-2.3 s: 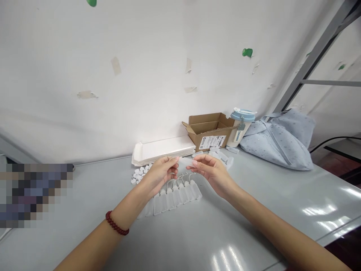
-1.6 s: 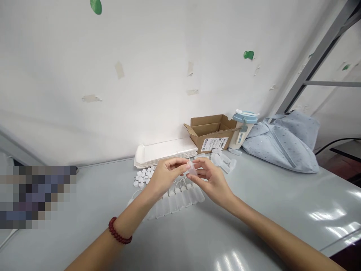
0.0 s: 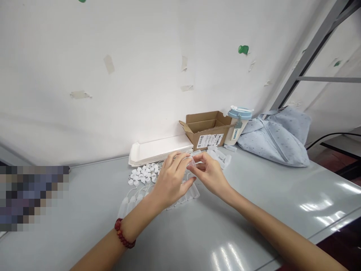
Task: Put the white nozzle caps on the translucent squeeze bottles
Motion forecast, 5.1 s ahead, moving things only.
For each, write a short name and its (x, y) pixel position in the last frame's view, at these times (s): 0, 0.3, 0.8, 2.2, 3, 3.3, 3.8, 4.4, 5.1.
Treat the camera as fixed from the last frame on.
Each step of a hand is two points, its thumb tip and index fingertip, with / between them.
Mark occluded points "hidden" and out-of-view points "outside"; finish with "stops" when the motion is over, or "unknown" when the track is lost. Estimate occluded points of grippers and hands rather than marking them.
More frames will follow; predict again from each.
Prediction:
translucent squeeze bottle: (192, 165) (192, 170) (200, 184) (199, 187) stops
white nozzle cap: (190, 158) (192, 164) (195, 176) hidden (195, 179) stops
translucent squeeze bottle: (230, 148) (230, 148) (230, 148) (230, 148) (230, 148) (230, 148) (230, 148) (225, 149) (220, 150)
white nozzle cap: hidden hidden hidden hidden hidden hidden (166, 156) (172, 158) (179, 160)
left hand: (192, 174)/(193, 161) (192, 176)/(194, 166) (203, 192)/(201, 181) (200, 194)/(200, 185) (163, 161)/(169, 160) (158, 165)/(169, 164) (165, 155)/(168, 156) (172, 159)/(175, 161) (182, 160)/(179, 157)
right hand: (189, 165)/(192, 163) (190, 167)/(192, 168) (203, 175)/(201, 181) (203, 178)/(202, 185) (205, 156)/(197, 152) (201, 157)/(195, 152) (200, 157)/(194, 153) (242, 149)/(233, 146) (219, 153)/(218, 152)

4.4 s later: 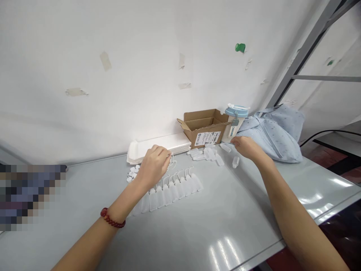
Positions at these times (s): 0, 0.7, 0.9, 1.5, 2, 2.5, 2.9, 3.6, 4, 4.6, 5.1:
translucent squeeze bottle: (223, 146) (217, 146) (192, 159) (186, 164) (188, 164) (187, 165) (188, 164) (193, 159) (199, 159) (204, 180) (203, 181)
white nozzle cap: (170, 155) (177, 156) (182, 162) (180, 167) (181, 165) (182, 161) (184, 159) (190, 156) (197, 153) hidden hidden
left hand: (171, 156)/(173, 158) (180, 156)/(178, 154) (184, 162)/(179, 155) (183, 167)/(176, 167) (185, 163)/(181, 168) (185, 159)/(185, 161) (185, 158)/(186, 160) (182, 161)/(182, 151) (198, 168)/(201, 159) (202, 185)/(202, 178) (205, 186)/(202, 179)
right hand: (239, 146)/(230, 144) (216, 149)/(215, 149) (192, 162)/(189, 158) (191, 165)/(186, 162) (191, 166)/(185, 161) (185, 169)/(184, 167) (186, 170)/(186, 160) (190, 162)/(191, 159) (195, 156)/(199, 156) (203, 175)/(203, 178) (202, 174)/(200, 178)

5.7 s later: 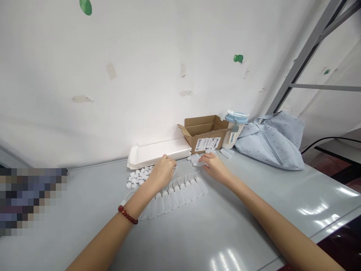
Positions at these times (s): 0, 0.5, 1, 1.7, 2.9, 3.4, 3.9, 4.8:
translucent squeeze bottle: (199, 163) (197, 162) (194, 161) (191, 162) (161, 215) outside (110, 269) outside
white nozzle cap: hidden hidden (182, 158) (184, 159) (162, 198) (120, 248) (120, 240) (118, 245)
left hand: (170, 168)/(177, 170) (173, 169)/(177, 176) (183, 159)/(185, 160) (188, 159)/(188, 161) (162, 220)/(168, 205) outside/(121, 255) outside/(122, 244) (155, 173)/(158, 174)
right hand: (206, 165)/(197, 164) (202, 164)/(196, 160) (197, 164)/(192, 159) (194, 168)/(190, 160) (168, 213)/(156, 201) outside/(137, 252) outside/(137, 255) (194, 158)/(188, 158)

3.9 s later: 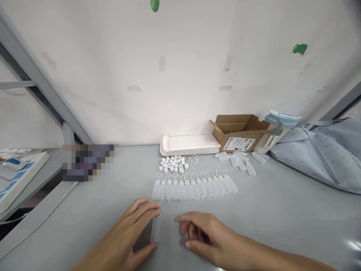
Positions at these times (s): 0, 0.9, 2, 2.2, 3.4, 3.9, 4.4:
translucent squeeze bottle: (224, 158) (224, 158) (223, 157) (224, 156) (204, 181) (205, 190) (203, 198)
white nozzle cap: hidden (184, 165) (177, 169) (176, 168) (192, 180) (201, 189) (200, 184)
left hand: (148, 237)/(162, 213) (186, 162)/(187, 163) (181, 165)/(180, 165) (178, 166)/(178, 167) (193, 178)/(192, 179) (200, 191)/(205, 188) (193, 197)/(202, 181)
right hand: (188, 247)/(175, 225) (225, 155)/(218, 154) (232, 160)/(220, 159) (229, 158)/(220, 157) (209, 186)/(206, 183) (201, 199)/(194, 179) (202, 188)/(195, 184)

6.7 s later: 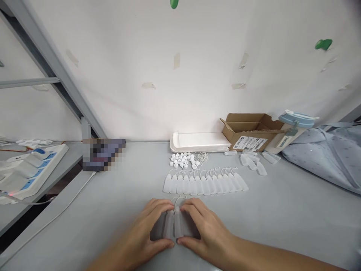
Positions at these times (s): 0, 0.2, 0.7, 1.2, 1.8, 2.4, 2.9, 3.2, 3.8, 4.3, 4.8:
translucent squeeze bottle: (169, 225) (168, 223) (168, 220) (173, 219) stops
translucent squeeze bottle: (231, 153) (231, 153) (231, 153) (231, 153) (231, 153) (231, 153) (232, 154) (233, 152) (221, 169) (214, 178) (211, 188)
white nozzle cap: hidden hidden hidden hidden hidden hidden hidden (201, 151) (202, 154) (205, 171) (206, 180)
left hand: (164, 236)/(174, 209) (167, 236)/(174, 208) (166, 231)/(172, 205) (171, 218)/(172, 194) (191, 153)/(192, 155) (200, 156)/(199, 151) (195, 147)/(193, 150) (194, 149)/(197, 154) (206, 152)/(204, 153) (210, 169)/(208, 171) (209, 181)/(207, 175)
right hand: (182, 245)/(179, 213) (179, 244)/(178, 213) (177, 242)/(177, 209) (186, 237)/(186, 209) (236, 151)/(232, 153) (237, 155)/(229, 151) (239, 155)/(231, 155) (241, 154)/(231, 152) (222, 174)/(217, 167) (214, 184)/(209, 175) (211, 195)/(204, 176)

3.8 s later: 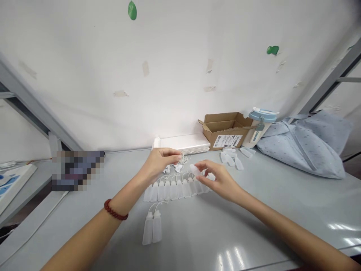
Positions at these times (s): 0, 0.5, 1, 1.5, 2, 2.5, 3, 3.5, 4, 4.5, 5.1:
translucent squeeze bottle: (196, 171) (186, 182) (184, 191) (180, 212) (163, 233) (163, 227) stops
white nozzle cap: (180, 157) (181, 174) (182, 184) (178, 203) (165, 218) (163, 213) stops
translucent squeeze bottle: (224, 158) (224, 158) (224, 158) (224, 158) (224, 158) (224, 158) (224, 158) (224, 158) (224, 158) (224, 158) (189, 183)
white nozzle cap: hidden hidden hidden hidden hidden hidden hidden hidden (169, 156) (161, 162) (182, 179)
left hand: (181, 156)/(182, 156) (183, 173)/(182, 174) (182, 185)/(183, 179) (179, 225)/(183, 207) (159, 241)/(166, 224) (158, 236)/(166, 219) (159, 183)/(162, 184) (164, 157)/(166, 163) (167, 154)/(170, 155) (164, 161)/(161, 160) (185, 176)/(187, 178)
right hand: (198, 175)/(193, 169) (189, 187)/(185, 178) (186, 198)/(180, 180) (180, 218)/(175, 206) (170, 242)/(167, 230) (173, 238)/(168, 222) (183, 214)/(178, 205) (222, 152)/(221, 156) (225, 154)/(223, 153) (221, 156)/(219, 152) (193, 189)/(189, 176)

